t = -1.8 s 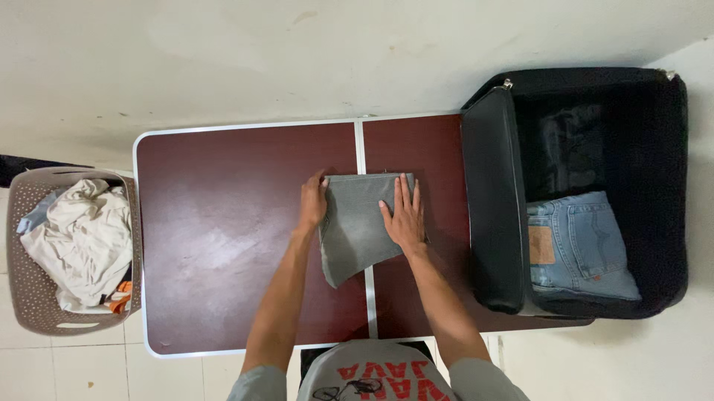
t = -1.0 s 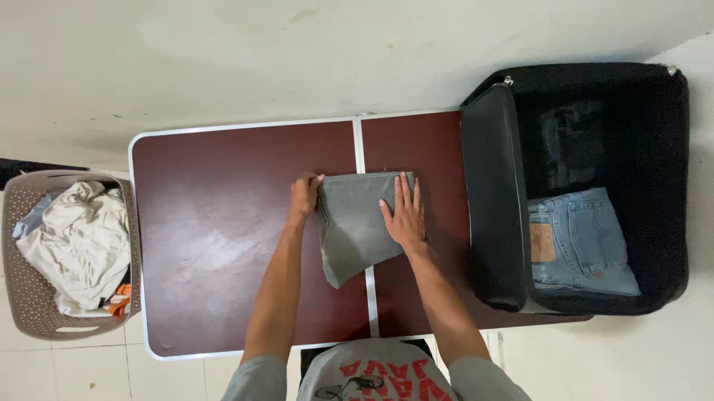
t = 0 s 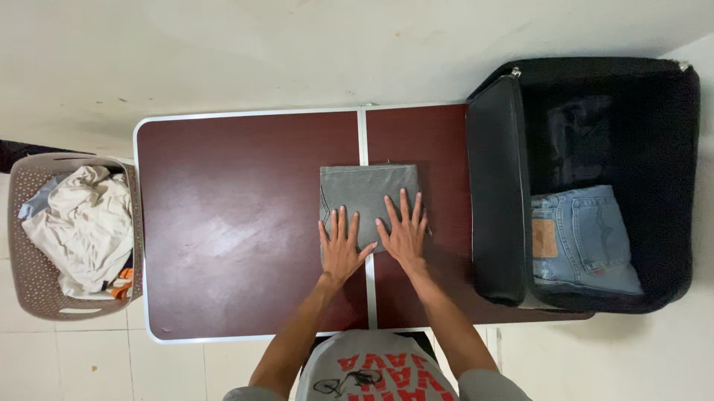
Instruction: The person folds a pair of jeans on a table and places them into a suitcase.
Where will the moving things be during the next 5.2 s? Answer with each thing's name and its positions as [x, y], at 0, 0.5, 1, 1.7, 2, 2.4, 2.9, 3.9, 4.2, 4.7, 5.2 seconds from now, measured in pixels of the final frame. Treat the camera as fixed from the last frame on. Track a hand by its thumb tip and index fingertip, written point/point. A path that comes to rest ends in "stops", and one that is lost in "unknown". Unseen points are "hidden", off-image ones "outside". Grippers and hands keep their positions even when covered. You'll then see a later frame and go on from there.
folded gray jeans: [369, 213] [369, 213] [369, 213] [372, 213] [374, 211] [373, 211] [371, 211] [376, 198] [384, 177] [367, 193] [366, 206]
left hand: [376, 246]/[355, 214] [364, 241]/[351, 216] [352, 238]/[326, 216] [346, 234]/[328, 216] [343, 232]/[327, 211] [339, 230]/[325, 212] [332, 211]/[319, 205] [340, 200]/[324, 187] [351, 171]/[350, 162] [297, 184]/[337, 190] [322, 216]/[318, 205]
right hand: [377, 222]/[387, 197] [395, 218]/[402, 199] [404, 221]/[424, 210] [411, 218]/[423, 213] [416, 215]/[425, 213] [417, 210]/[427, 208] [406, 207]/[423, 206] [408, 198]/[424, 182] [400, 179]/[407, 148] [377, 231]/[355, 214] [372, 265]/[348, 246]

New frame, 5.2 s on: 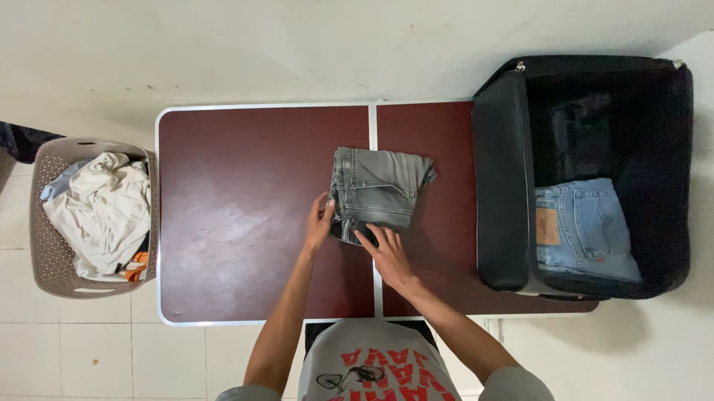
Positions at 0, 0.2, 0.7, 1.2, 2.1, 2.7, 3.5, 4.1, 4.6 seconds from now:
left hand: [332, 203]/[328, 193] [328, 207]/[327, 203] [331, 210]/[328, 208] [334, 205]/[334, 208] [334, 206]/[326, 206] [334, 207]/[331, 207] [336, 209]/[334, 208] [399, 221]/[394, 197] [398, 230]/[394, 230]
right hand: [381, 252]/[358, 232] [372, 253]/[356, 233] [365, 243]/[355, 225] [354, 252]/[346, 234] [400, 215]/[404, 210] [404, 213]/[404, 215] [440, 167]/[427, 174] [433, 176]/[438, 166] [436, 175]/[441, 168]

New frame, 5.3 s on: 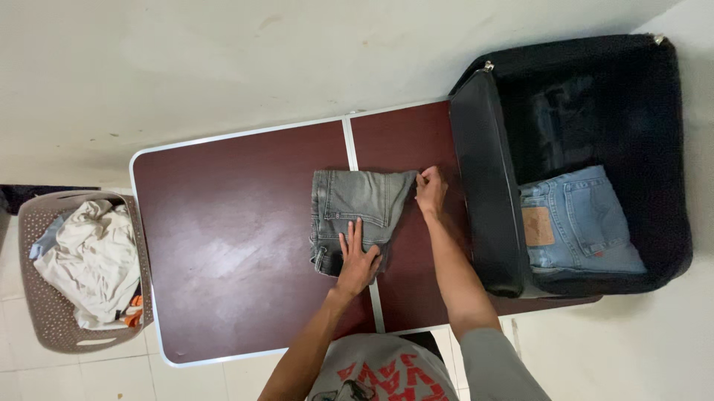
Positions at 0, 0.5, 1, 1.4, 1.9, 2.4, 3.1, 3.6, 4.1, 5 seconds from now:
left hand: [380, 258]/[374, 256] [381, 257]/[377, 250] [330, 174]/[312, 167] [320, 168]/[313, 173] [322, 176]/[317, 180] [317, 199]/[309, 207] [317, 223]/[317, 233] stops
right hand: [419, 175]/[424, 176] [419, 172]/[418, 173] [411, 173]/[417, 173] [417, 173]/[418, 178] [415, 169]/[421, 173] [414, 180]/[419, 182] [405, 201]/[405, 201] [407, 175]/[416, 160] [406, 187]/[410, 178] [395, 196]/[405, 187]

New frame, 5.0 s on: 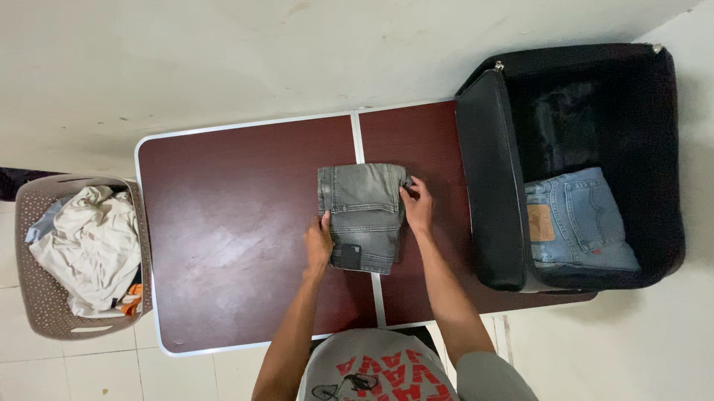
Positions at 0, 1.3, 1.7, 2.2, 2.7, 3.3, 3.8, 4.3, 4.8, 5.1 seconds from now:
right hand: [402, 189]/[411, 180] [404, 195]/[407, 190] [401, 189]/[403, 187] [409, 187]/[415, 179] [407, 180]/[408, 182] [412, 179]/[413, 181] [408, 182]/[413, 179] [396, 212]/[396, 217] [399, 217]/[401, 223] [390, 224]/[397, 228]

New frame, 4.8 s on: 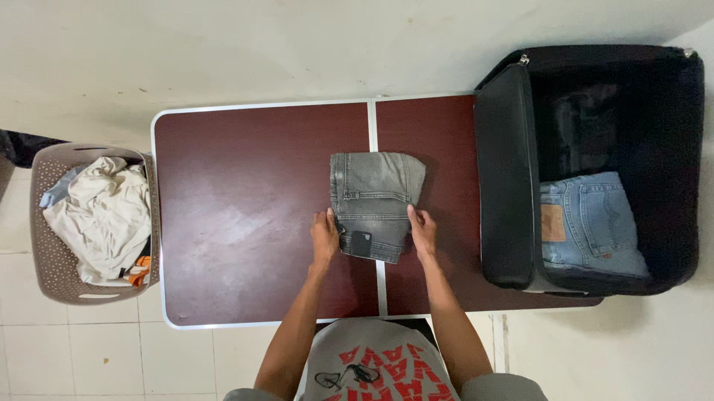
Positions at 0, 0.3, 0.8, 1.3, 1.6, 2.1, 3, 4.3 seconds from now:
left hand: [331, 209]/[329, 218] [332, 204]/[328, 210] [359, 207]/[343, 192] [365, 210]/[346, 190] [366, 209]/[346, 192] [346, 167]/[340, 158] [344, 153]/[340, 158] [351, 165]/[345, 153]
right hand: [408, 209]/[409, 215] [398, 214]/[405, 220] [384, 202]/[405, 182] [375, 207]/[390, 186] [382, 179]/[398, 157] [400, 152]/[402, 142] [400, 146]/[407, 155] [404, 166]/[417, 150]

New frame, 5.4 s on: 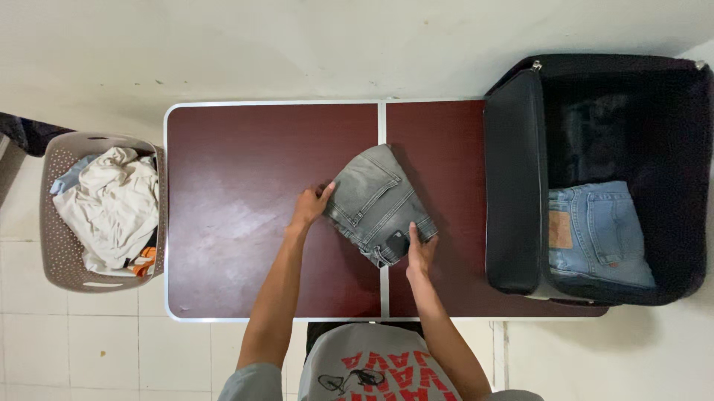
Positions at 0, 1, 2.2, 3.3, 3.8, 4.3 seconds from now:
left hand: [333, 186]/[321, 195] [343, 189]/[328, 183] [320, 210]/[301, 211] [341, 197]/[324, 184] [329, 201]/[326, 197] [336, 207]/[331, 210]
right hand: [411, 225]/[429, 230] [409, 222]/[418, 222] [413, 211]/[438, 197] [394, 193]/[414, 187] [400, 195]/[411, 184] [407, 193]/[412, 192]

